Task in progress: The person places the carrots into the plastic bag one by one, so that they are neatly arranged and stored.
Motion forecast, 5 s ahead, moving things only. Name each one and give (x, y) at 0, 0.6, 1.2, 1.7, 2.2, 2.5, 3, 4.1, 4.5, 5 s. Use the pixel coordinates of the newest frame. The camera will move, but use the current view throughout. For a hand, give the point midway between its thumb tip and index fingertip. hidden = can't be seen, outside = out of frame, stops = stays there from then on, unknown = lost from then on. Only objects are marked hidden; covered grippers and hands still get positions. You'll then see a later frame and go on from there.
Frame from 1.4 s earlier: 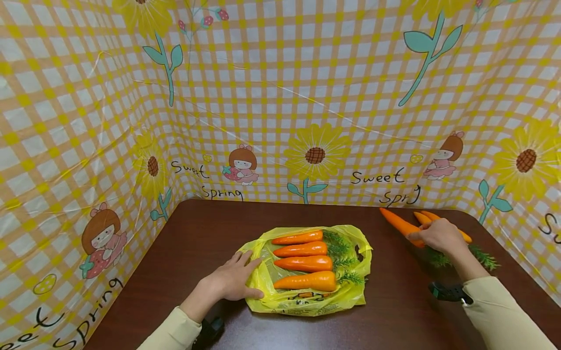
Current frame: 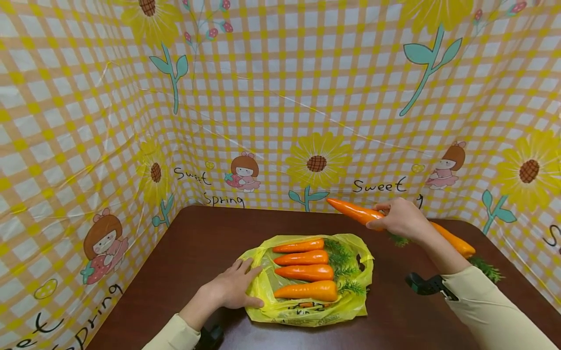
dark orange carrot: (358, 213) (328, 219) (310, 230) (305, 238) (302, 243) stops
right hand: (382, 216) (355, 220) (336, 229) (331, 235) (328, 238) (327, 240) (325, 240) (324, 236) (336, 224) (356, 217)

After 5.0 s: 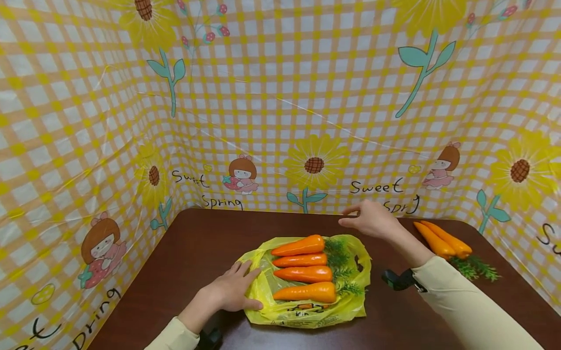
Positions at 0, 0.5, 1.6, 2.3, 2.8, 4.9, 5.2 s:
right hand: (353, 218) (367, 211) (406, 209) (427, 217) (440, 225) (453, 243) (451, 243)

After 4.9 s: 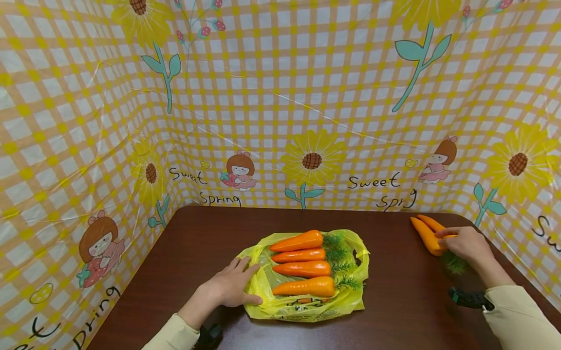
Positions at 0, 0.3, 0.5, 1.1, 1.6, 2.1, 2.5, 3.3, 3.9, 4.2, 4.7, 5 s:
light orange carrot: (429, 237) (426, 237) (424, 236) (421, 236) (413, 232) (401, 219) (384, 210) (348, 215) (324, 226) (314, 235) (306, 247) (303, 251)
right hand: (449, 238) (448, 237) (446, 239) (446, 246) (439, 241) (423, 223) (408, 215) (375, 219) (354, 228) (345, 234) (333, 244) (331, 247)

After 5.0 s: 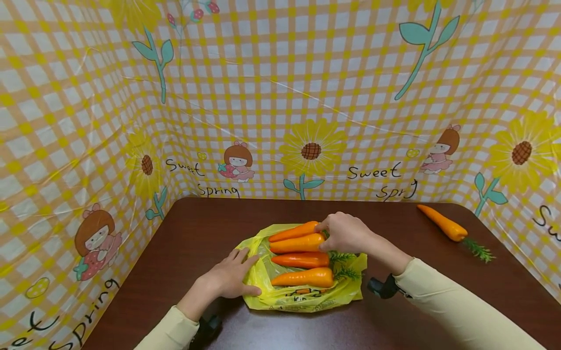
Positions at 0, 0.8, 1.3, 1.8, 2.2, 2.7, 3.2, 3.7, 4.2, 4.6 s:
right hand: (330, 239) (329, 241) (329, 239) (343, 220) (367, 201) (392, 193) (414, 190) (433, 197) (449, 209) (456, 216)

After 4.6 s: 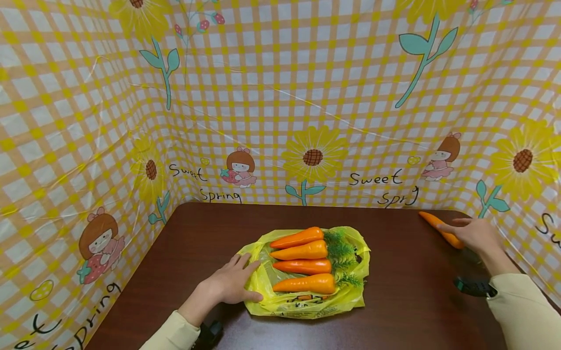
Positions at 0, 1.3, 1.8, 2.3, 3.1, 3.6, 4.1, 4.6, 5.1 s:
light orange carrot: (443, 229) hidden hidden (432, 228) (415, 217) (400, 212) (386, 213) (354, 223) (323, 240)

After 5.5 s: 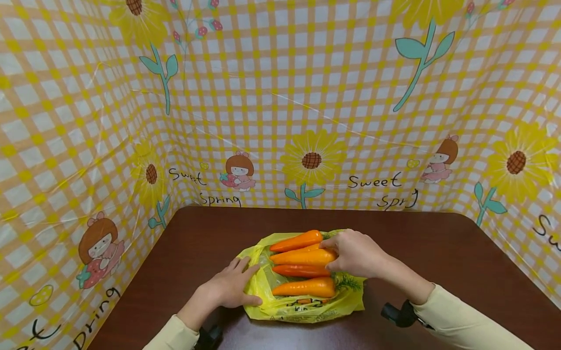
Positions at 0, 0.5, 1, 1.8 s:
light orange carrot: (308, 258) (305, 269) (304, 272) hidden
right hand: (336, 256) (334, 269) (333, 269) unknown

